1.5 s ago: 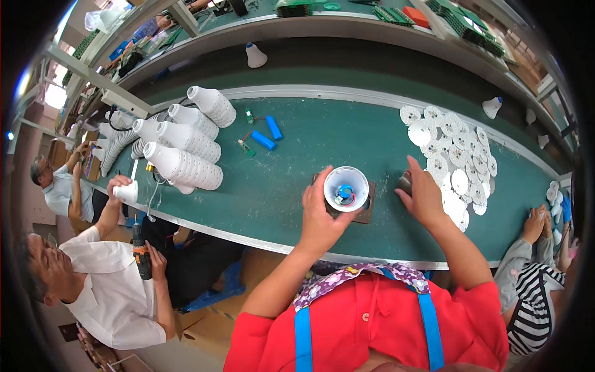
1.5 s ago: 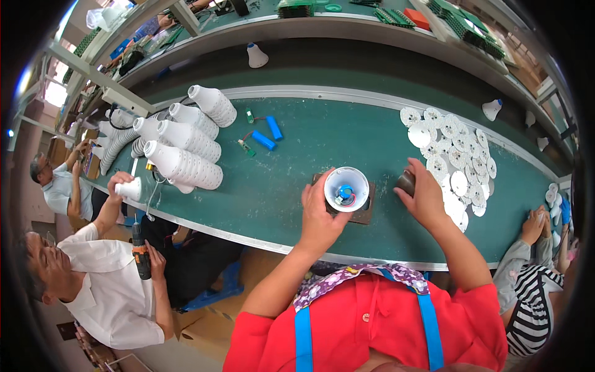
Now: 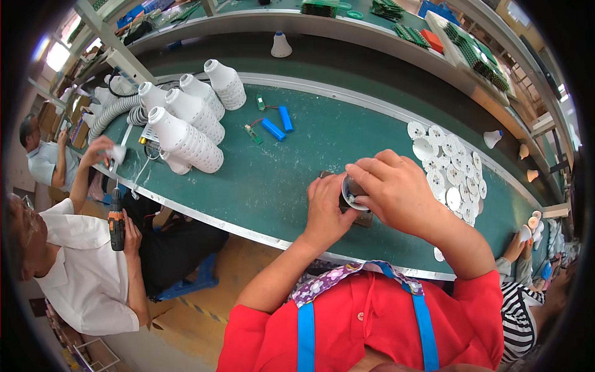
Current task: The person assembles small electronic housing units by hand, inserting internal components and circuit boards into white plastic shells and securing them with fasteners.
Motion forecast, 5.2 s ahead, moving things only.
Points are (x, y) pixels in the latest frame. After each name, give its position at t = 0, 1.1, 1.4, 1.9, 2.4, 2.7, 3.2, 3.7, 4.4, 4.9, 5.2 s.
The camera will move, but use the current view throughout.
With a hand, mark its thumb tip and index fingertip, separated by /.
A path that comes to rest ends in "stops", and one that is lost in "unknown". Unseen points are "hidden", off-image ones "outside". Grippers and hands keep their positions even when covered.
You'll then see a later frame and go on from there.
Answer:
white plastic bulb housing with battery inside: (351, 192) (423, 181) (455, 201) (494, 219) (502, 221) (502, 221) (502, 221) (502, 221) hidden hidden hidden
brown metal cylinder: (357, 186) (406, 203) stops
blue battery wired to green circuit board: (270, 129) (270, 129) (270, 129) (260, 132) (290, 150) (320, 214) (352, 220) (356, 228) (355, 222) (353, 228) (377, 256)
white plastic bulb housing: (176, 164) (176, 164) (176, 164) (176, 164) (176, 164) (176, 164) (175, 162) (224, 189) (292, 200) (326, 212) (341, 219)
white plastic bulb housing: hidden hidden hidden hidden hidden hidden hidden (235, 190) (252, 183) stops
left hand: (358, 205)/(350, 178) (379, 179)/(368, 156) (425, 232)/(423, 196) (250, 136)/(234, 134) (270, 155)/(262, 151) (299, 195)/(294, 180) (177, 161)/(157, 156) (234, 194)/(216, 182) (263, 202)/(280, 180) (313, 207)/(318, 194) (336, 233)/(325, 199)
right hand: (368, 200)/(357, 171) (396, 212)/(412, 186) (435, 206)/(438, 196) (487, 223)/(498, 223) (397, 183)/(399, 158) (319, 197)/(306, 194) (356, 207)/(345, 215) (357, 209)/(345, 217) (354, 220)/(339, 217) (350, 232)/(341, 226) (355, 232)/(342, 232)

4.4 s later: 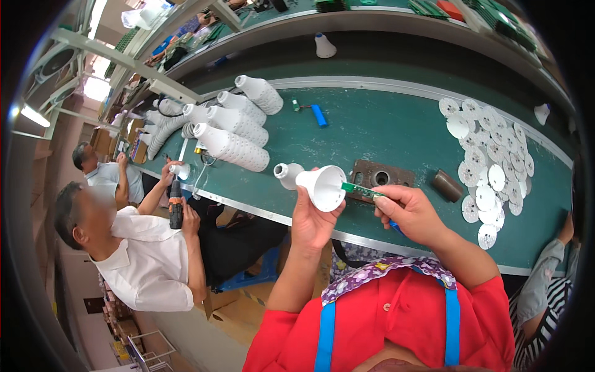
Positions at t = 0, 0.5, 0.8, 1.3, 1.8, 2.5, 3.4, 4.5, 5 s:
blue battery wired to green circuit board: (375, 202) (380, 207) (405, 235) (404, 235) (404, 235) (399, 239) (394, 238) hidden (418, 210)
white plastic bulb housing: (322, 186) (356, 196) (369, 202) (371, 208) (377, 215) (377, 218) (377, 224) (378, 212) (359, 203)
left hand: (296, 189)/(313, 169) (343, 192)/(351, 180) (365, 215)/(354, 184) (366, 199)/(359, 179) (371, 231)/(366, 201) (368, 235)/(367, 210) (366, 241)/(368, 214) (360, 226)/(364, 216) (332, 210)/(340, 199)
right hand: (379, 202)/(366, 199) (378, 214)/(371, 209) (384, 214)/(374, 215) (385, 218)/(379, 223) (389, 217)/(381, 224) (388, 220)/(382, 231) (392, 234)/(379, 234) (384, 226)/(374, 215) (411, 225)/(408, 212)

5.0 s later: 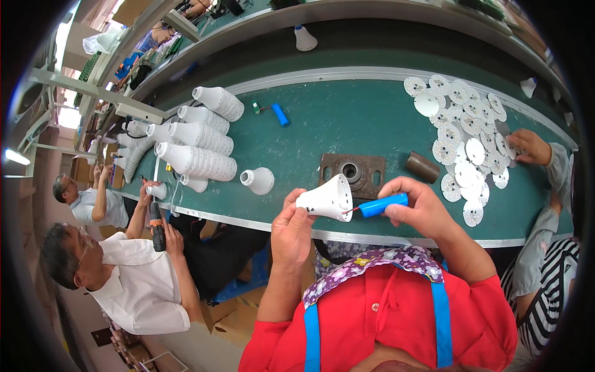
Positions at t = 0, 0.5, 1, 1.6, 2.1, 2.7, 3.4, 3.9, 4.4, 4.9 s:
blue battery wired to green circuit board: (381, 205) (379, 188) (374, 198) (368, 210) hidden hidden hidden hidden (352, 176) (350, 175)
white plastic bulb housing: (328, 200) (353, 200) (359, 198) (345, 201) (352, 199) (370, 206) (347, 170) (338, 168) (350, 170) (348, 172)
left hand: (301, 211)/(308, 198) (335, 213)/(338, 208) (340, 216)/(341, 207) (323, 212)/(327, 202) (326, 208)/(323, 200) (347, 214)/(340, 192) (336, 177)/(338, 161) (338, 175)/(339, 168) (343, 170)/(344, 164) (344, 171)/(342, 163)
right hand: (386, 215)/(381, 201) (379, 204)/(370, 176) (380, 213)/(370, 204) (370, 220)/(364, 204) (372, 219)/(369, 203) (387, 229)/(386, 216) (365, 174)/(360, 167) (360, 177)/(356, 175) (354, 154)/(345, 141) (380, 143)/(375, 132)

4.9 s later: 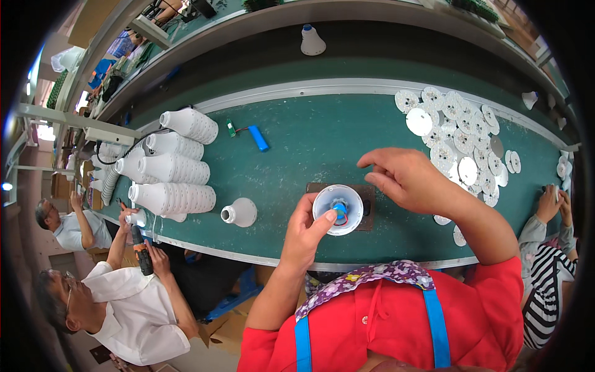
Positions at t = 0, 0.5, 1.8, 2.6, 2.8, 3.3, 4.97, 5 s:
brown metal cylinder: (414, 195) (414, 195) (414, 195) (414, 195) (414, 195) (414, 195) (341, 212) (344, 207)
white plastic bulb housing: (337, 209) (319, 224) (383, 260) (333, 245) (324, 248) (303, 213) (266, 285) (265, 286)
left hand: (334, 211)/(330, 198) (332, 210)/(331, 198) (332, 211)/(329, 196) (333, 211)/(329, 198) (333, 211)/(331, 198) (334, 210)/(332, 198) (346, 216)/(334, 195) (346, 216)/(334, 195)
right hand: (373, 181)/(368, 165) (356, 215)/(349, 204) (357, 204)/(338, 195) (342, 175)/(326, 155) (342, 200)/(342, 184) (341, 207)/(333, 205) (357, 218)/(330, 191) (357, 218)/(330, 190)

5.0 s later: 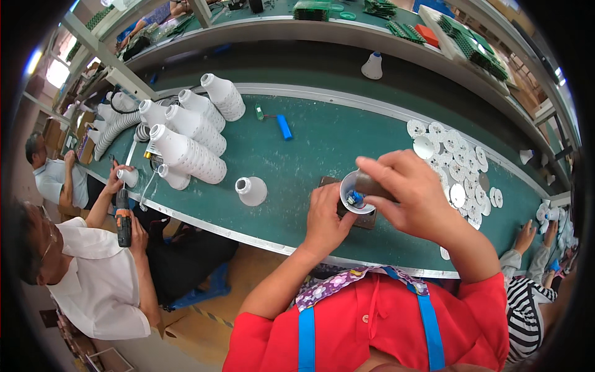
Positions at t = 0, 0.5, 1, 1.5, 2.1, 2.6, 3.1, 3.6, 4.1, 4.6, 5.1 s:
brown metal cylinder: (374, 184) (402, 165) (396, 190) (402, 189) stops
blue battery wired to green circuit board: (355, 197) (352, 197) (331, 168) hidden hidden hidden hidden hidden hidden hidden hidden
blue battery wired to green circuit board: (282, 126) (282, 126) (282, 126) (282, 126) (279, 122) (387, 207) (384, 216) (376, 221) (386, 245) (394, 269) (394, 270)
white plastic bulb housing: (359, 193) (360, 196) (465, 174) (494, 190) (510, 221) (549, 213) hidden hidden hidden hidden hidden
white plastic bulb housing: (251, 190) (251, 190) (251, 190) (251, 190) (251, 190) (251, 190) (251, 190) (276, 195) (358, 233) (371, 242) (371, 244)
left hand: (355, 209)/(350, 187) (355, 211)/(344, 182) (350, 187)/(331, 159) (415, 195)/(403, 165) (283, 132)/(269, 127) (372, 221)/(383, 210) (345, 239)/(347, 221) (271, 199)/(259, 181) (350, 226)/(349, 205) (361, 255)/(362, 227) (361, 257)/(363, 230)
right hand: (377, 201)/(366, 168) (394, 177)/(398, 143) (394, 197)/(401, 170) (433, 201)/(440, 185) (496, 226)/(497, 225) (411, 183)/(388, 176) (401, 192)/(389, 193) (379, 221)/(369, 218) (371, 240)/(365, 233) (381, 246)/(371, 253) (383, 245)/(372, 251)

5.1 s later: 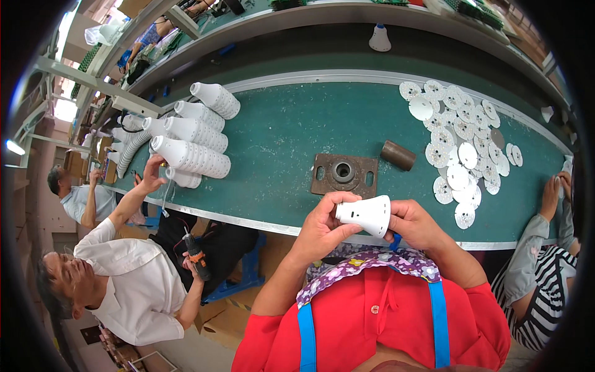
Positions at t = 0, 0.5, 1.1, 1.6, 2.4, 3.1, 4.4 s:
blue battery wired to green circuit board: (395, 242) (395, 242) (393, 244) (382, 231) (363, 212) (389, 212) (372, 189)
white plastic bulb housing: (365, 215) (366, 217) (364, 222) (361, 211) (331, 204) (353, 208) (360, 190)
left hand: (358, 230)/(356, 201) (358, 233)/(357, 204) (356, 235)/(354, 207) (353, 230)/(346, 203) (306, 218)/(312, 206) (330, 225)/(332, 216) (331, 196)/(333, 179)
right hand: (380, 215)/(370, 223) (378, 220)/(370, 227) (378, 223)/(367, 228) (375, 222)/(363, 217) (385, 206)/(372, 222) (378, 223)/(368, 208) (374, 212)/(369, 195)

